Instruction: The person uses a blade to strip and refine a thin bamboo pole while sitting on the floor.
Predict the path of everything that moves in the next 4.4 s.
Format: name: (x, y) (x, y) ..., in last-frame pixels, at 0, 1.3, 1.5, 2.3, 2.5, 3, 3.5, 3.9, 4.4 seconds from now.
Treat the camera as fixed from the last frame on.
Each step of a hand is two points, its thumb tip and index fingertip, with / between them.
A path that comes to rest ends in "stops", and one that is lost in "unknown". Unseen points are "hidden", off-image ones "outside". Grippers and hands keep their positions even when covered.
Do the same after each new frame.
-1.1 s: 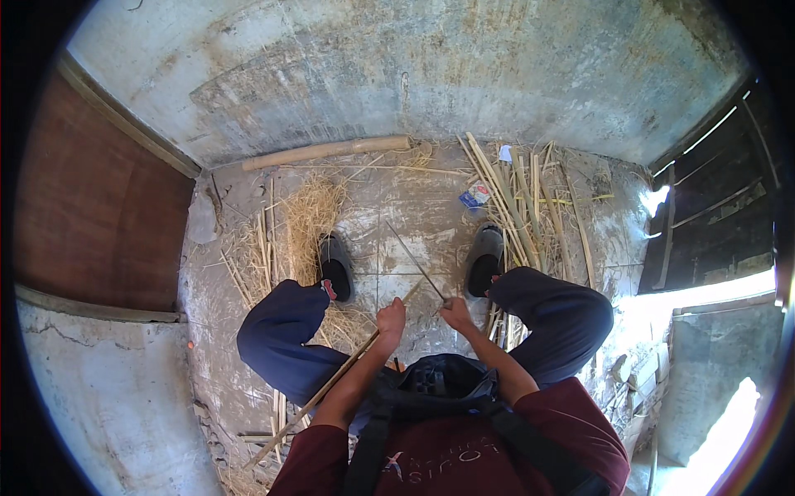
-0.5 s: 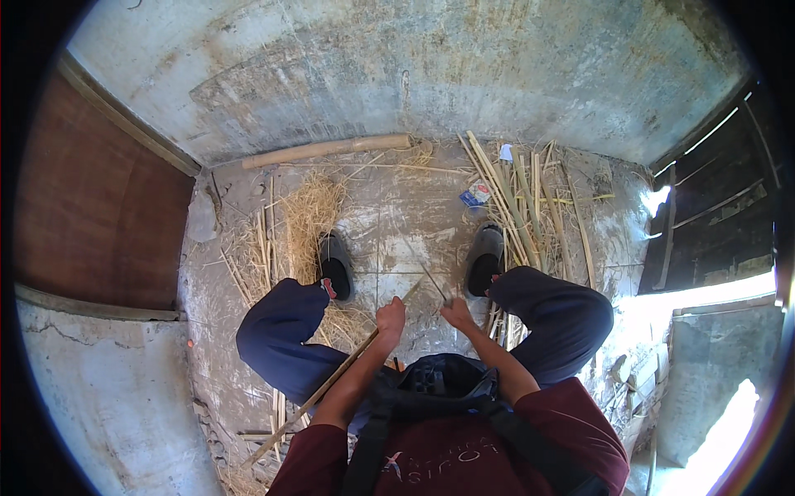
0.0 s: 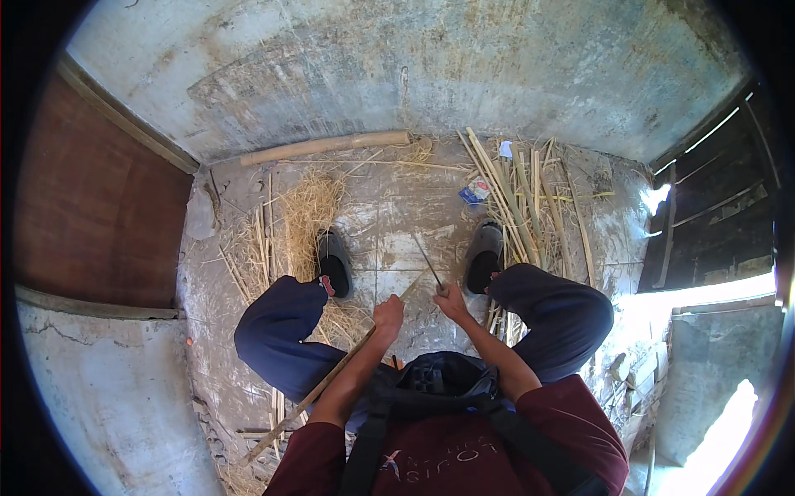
long metal blade: (430, 264) (436, 278) (418, 256) (439, 282) (424, 269) (424, 272) (434, 275) stops
right hand: (438, 302)/(442, 301) (456, 313)/(458, 309) (437, 299)/(438, 296) (453, 312)/(457, 311) (449, 310)/(451, 307) (448, 314)/(451, 313) (451, 317)/(454, 316) (446, 306)/(449, 309) (452, 317)/(455, 317)

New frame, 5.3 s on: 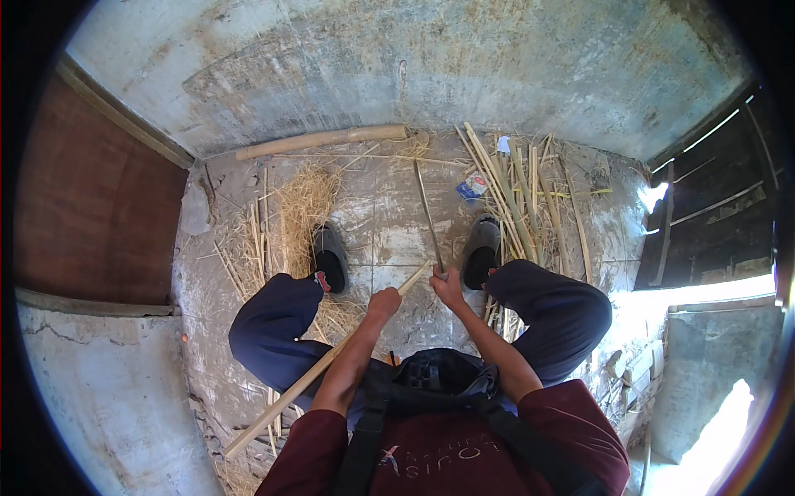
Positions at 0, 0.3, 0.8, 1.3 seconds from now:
long metal blade: (430, 221) (428, 261) (429, 266) (429, 274)
right hand: (432, 286)/(434, 283) (445, 306)/(448, 305) stops

